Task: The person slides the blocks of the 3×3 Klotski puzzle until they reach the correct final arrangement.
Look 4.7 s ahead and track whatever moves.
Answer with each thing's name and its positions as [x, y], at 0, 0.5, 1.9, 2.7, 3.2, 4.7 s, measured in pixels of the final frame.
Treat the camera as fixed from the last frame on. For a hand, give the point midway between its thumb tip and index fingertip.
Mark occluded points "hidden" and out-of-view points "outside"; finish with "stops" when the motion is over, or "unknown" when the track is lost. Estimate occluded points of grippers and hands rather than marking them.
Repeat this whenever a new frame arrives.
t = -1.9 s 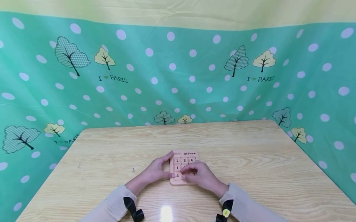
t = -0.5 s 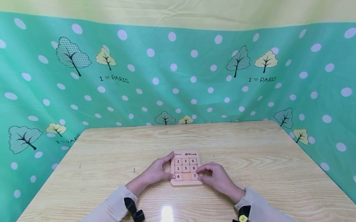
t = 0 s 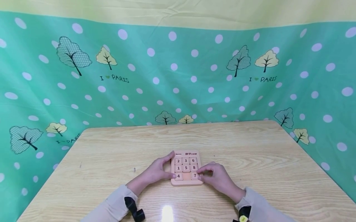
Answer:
wooden number 7 tile: [195, 176] [193, 176] [187, 176] stops
wooden number 8 tile: [194, 167] [194, 167] [194, 167] [194, 170] [195, 175] [195, 175]
right hand: [196, 177] [193, 178] [194, 170] [195, 171] [196, 175] [193, 162]

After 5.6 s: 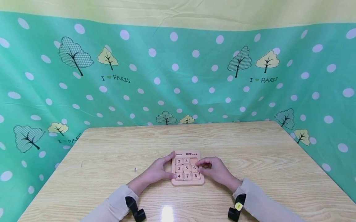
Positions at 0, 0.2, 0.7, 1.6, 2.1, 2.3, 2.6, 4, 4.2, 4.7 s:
right hand: [195, 169] [194, 167] [185, 161] [181, 162] [181, 162] [181, 162] [184, 162] [176, 162] stops

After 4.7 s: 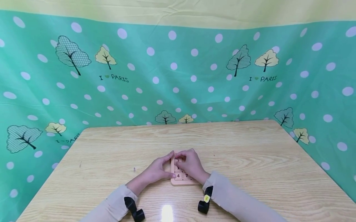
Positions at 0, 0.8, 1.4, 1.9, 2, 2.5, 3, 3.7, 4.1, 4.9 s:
wooden number 2 tile: [178, 161] [182, 160] [185, 161] hidden hidden hidden [186, 160] stops
wooden number 1 tile: [178, 168] [178, 168] [178, 168] [178, 168] [178, 168] [178, 166] [178, 162] stops
right hand: [172, 161] [176, 161] [180, 161] [177, 168] [177, 169] [176, 167] [176, 163] [177, 163] [179, 172] [178, 178]

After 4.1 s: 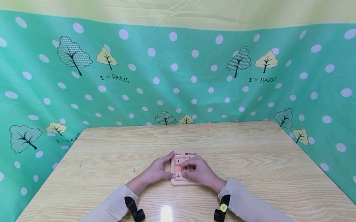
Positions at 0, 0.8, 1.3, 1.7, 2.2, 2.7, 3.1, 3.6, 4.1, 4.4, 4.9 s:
wooden number 7 tile: [187, 176] [187, 176] [187, 176] [187, 176] [187, 176] [187, 176] [187, 176] [187, 176] [186, 176] [183, 176] [179, 176]
wooden number 4 tile: [179, 176] [179, 176] [179, 172] [178, 168] stops
right hand: [179, 172] [178, 178] [178, 174] [177, 171] [177, 169] [183, 173] [188, 176] [189, 177] [187, 178] [184, 178] [180, 178]

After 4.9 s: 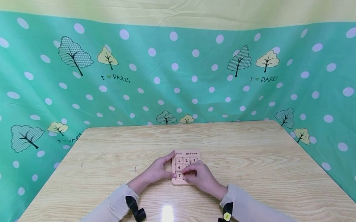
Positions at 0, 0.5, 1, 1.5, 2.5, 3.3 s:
wooden number 8 tile: [196, 175] [196, 175] [196, 175] [196, 175] [191, 176] [188, 175]
right hand: [181, 178] [184, 177] [196, 176] [197, 177] [191, 177] [188, 177]

